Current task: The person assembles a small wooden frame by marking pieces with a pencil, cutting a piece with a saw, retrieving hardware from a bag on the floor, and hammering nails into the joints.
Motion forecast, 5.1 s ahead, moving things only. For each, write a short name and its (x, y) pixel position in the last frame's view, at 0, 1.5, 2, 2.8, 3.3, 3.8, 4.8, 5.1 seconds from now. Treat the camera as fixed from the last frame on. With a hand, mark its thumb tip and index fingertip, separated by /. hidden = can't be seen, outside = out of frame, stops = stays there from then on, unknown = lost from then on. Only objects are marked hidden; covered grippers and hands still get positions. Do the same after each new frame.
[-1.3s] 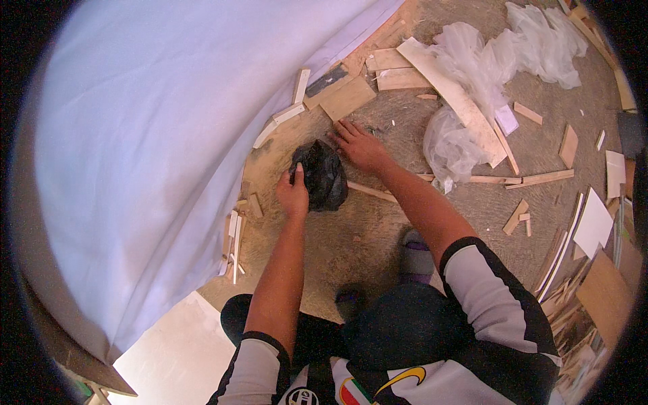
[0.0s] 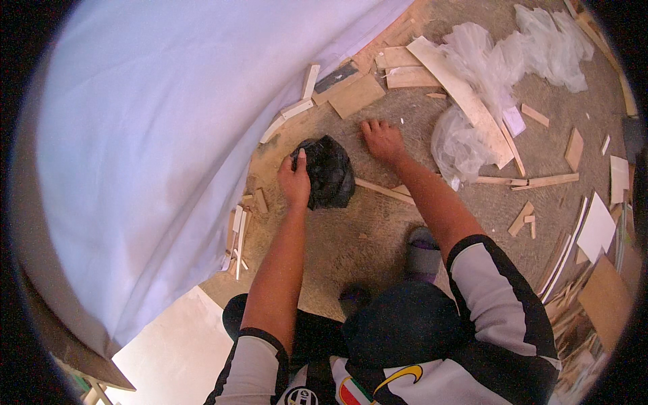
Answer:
left hand: (301, 150)/(298, 160) (288, 156)/(292, 157) (291, 155)/(296, 166) (300, 155)/(305, 168) (302, 156)/(303, 177) stops
right hand: (367, 135)/(367, 125) (354, 146)/(343, 132) (370, 132)/(376, 124) (370, 148)/(376, 127) (363, 157)/(382, 130) (354, 150)/(359, 124) (366, 156)/(381, 137) (361, 144)/(375, 131)

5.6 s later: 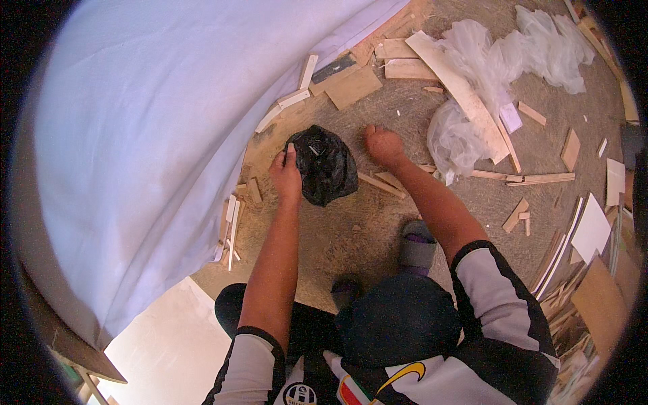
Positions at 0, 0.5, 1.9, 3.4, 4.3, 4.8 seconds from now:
right hand: (367, 140)/(369, 135) (310, 155)/(312, 151) (363, 156)/(367, 135) (308, 150)/(311, 145) (370, 137)/(381, 129) (364, 134)/(367, 129)

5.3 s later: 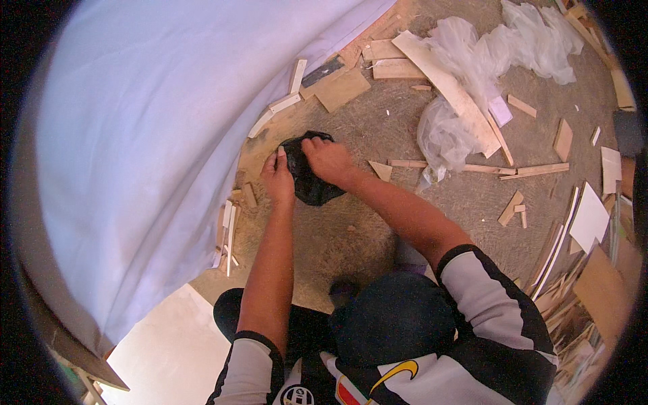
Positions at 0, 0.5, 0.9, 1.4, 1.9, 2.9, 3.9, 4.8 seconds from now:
black plastic bag: (313, 170) (315, 168) (316, 167) (317, 167) (319, 166) (313, 169) (326, 166) hidden
left hand: (281, 148)/(284, 153) (277, 152)/(277, 150) (278, 151)/(278, 152) (281, 150)/(279, 151) (282, 148)/(282, 149) (283, 147)/(283, 148) (295, 140)/(294, 145) unknown
right hand: (313, 153)/(314, 148) (354, 134)/(356, 124) (360, 137)/(359, 129) (359, 132)/(362, 127) (364, 132)/(367, 125) (311, 155)/(311, 150) (352, 167)/(342, 158) unknown

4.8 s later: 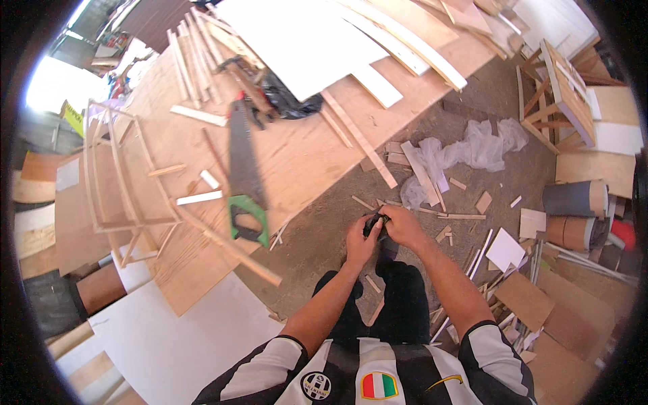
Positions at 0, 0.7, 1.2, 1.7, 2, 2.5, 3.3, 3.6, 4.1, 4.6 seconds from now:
black plastic bag: (375, 225) (283, 146) (289, 159) (277, 161) (282, 146) stops
short wooden crosspiece: (167, 170) (167, 170) (167, 170) (167, 170) (167, 170) (167, 170) (167, 170) (170, 169) (149, 218) (156, 227)
left hand: (380, 223)/(372, 214) (302, 163)/(285, 152) (271, 187)/(249, 175) (208, 266)/(201, 262) (192, 294)/(187, 290) (181, 272)/(172, 267) (187, 256)/(173, 249) (192, 258)/(174, 249) stops
right hand: (385, 220)/(380, 214) (307, 135)/(292, 126) (304, 150)/(291, 143) (291, 153)/(277, 132) (237, 198)/(225, 177) (221, 224)/(214, 210) (198, 185)/(193, 170) (192, 169)/(191, 160) (172, 202)/(167, 201) (177, 216)/(174, 214)

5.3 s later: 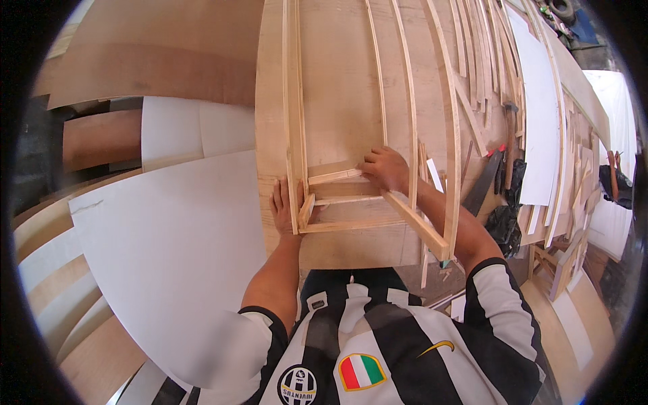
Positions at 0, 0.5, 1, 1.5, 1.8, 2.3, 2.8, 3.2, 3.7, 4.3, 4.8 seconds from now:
short wooden crosspiece: (342, 174) (338, 127) (335, 90) (338, 88) (338, 88) (338, 88) (345, 86) (342, 74) (340, 60) (333, 55) (331, 33)
left hand: (319, 206)/(299, 181) (321, 204)/(299, 180) (320, 208)/(300, 185) (323, 208)/(303, 183) (313, 215)/(301, 183) (292, 140)/(287, 121) (318, 103)/(319, 94) (318, 92)/(314, 87) (313, 80)/(313, 73) (312, 80)/(313, 73) (311, 63)/(315, 54)
right hand: (366, 176)/(361, 169) (361, 125)/(358, 120) (360, 92)/(355, 87) (401, 110)/(405, 90) (444, 148)/(452, 136) (502, 195)/(509, 183) (383, 113)/(394, 102) (353, 111)/(363, 105) (358, 91)/(361, 86) (355, 84)/(356, 77) (351, 61)/(352, 55)

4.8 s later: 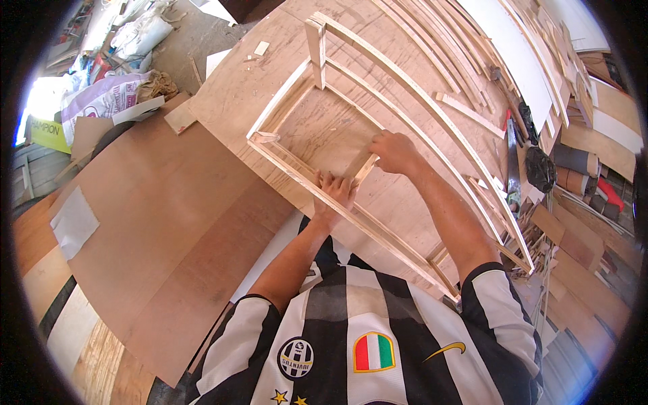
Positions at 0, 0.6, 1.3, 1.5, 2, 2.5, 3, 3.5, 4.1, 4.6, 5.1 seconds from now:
short wooden crosspiece: (360, 167) (363, 168) (362, 167) (356, 176) (325, 149) (331, 142) (331, 136) (335, 131) (342, 131) (340, 125) (338, 127)
left hand: (355, 189)/(349, 178) (354, 187)/(350, 179) (344, 201)/(336, 182) (331, 193)/(323, 177) (321, 176)/(307, 163) (314, 166)/(308, 161) (322, 159)/(316, 151) (328, 157)/(321, 144) (354, 132)/(344, 129) (349, 129)/(341, 128) (345, 137)/(339, 128)
right hand: (379, 160)/(373, 153) (386, 155)/(379, 149) (382, 158)/(376, 143) (370, 169)/(361, 161) (343, 147)/(339, 140) (359, 135)/(356, 126) (360, 128)/(352, 127) (363, 127)/(361, 112) (368, 123)/(370, 119) (365, 120)/(368, 117) (365, 118)/(369, 119)

